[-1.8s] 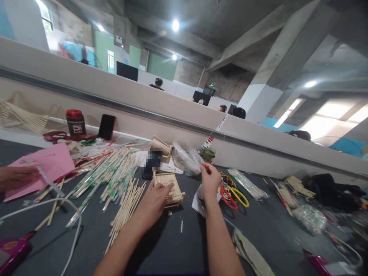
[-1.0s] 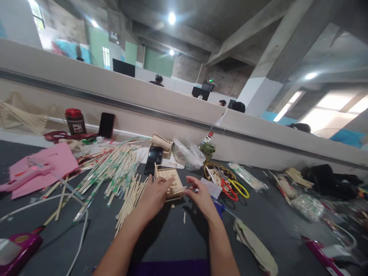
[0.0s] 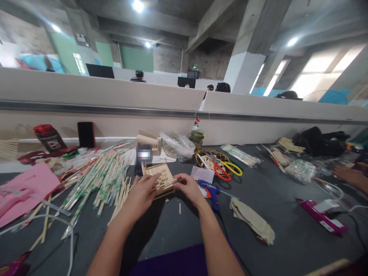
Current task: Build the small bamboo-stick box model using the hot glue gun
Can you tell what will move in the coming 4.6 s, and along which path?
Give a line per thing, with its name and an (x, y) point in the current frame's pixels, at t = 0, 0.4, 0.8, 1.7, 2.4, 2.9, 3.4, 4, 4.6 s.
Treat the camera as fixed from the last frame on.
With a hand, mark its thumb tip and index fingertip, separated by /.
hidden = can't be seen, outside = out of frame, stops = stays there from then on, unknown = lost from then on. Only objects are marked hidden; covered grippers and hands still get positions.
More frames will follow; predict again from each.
small wooden bead: (167, 200) (167, 200) (167, 200) (167, 200) (184, 184) (179, 186) hidden hidden hidden
right hand: (174, 185)/(173, 181) (178, 189)/(181, 190) (168, 202)/(169, 200) (166, 213)/(163, 212) (181, 187)/(180, 185) (179, 188)/(178, 177) (177, 189)/(176, 183) (177, 187)/(175, 184) (173, 186)/(173, 183)

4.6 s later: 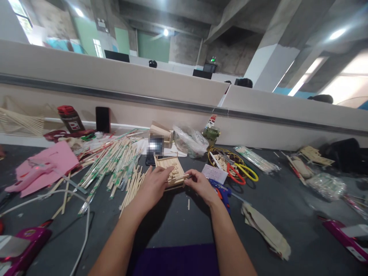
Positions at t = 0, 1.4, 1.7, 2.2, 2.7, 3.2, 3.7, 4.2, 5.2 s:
left hand: (164, 182)/(174, 169) (166, 180)/(175, 169) (165, 179)/(175, 169) (166, 181)/(175, 175) (169, 181)/(175, 178) (168, 180)/(174, 176) (168, 180)/(175, 175) (169, 181)/(173, 183) (168, 181)/(172, 184)

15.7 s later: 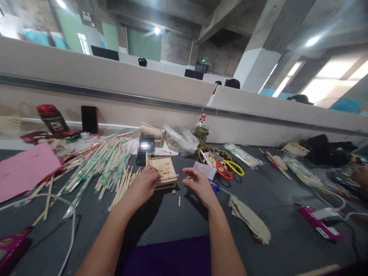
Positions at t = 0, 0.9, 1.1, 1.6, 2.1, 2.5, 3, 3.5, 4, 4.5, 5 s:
blue hot glue gun: (214, 186) (210, 186) (210, 185) (212, 191) (196, 195) stops
right hand: (184, 181)/(183, 172) (212, 199)/(215, 199) (215, 195)/(217, 191) (203, 199)/(199, 194) (192, 202)/(193, 197) stops

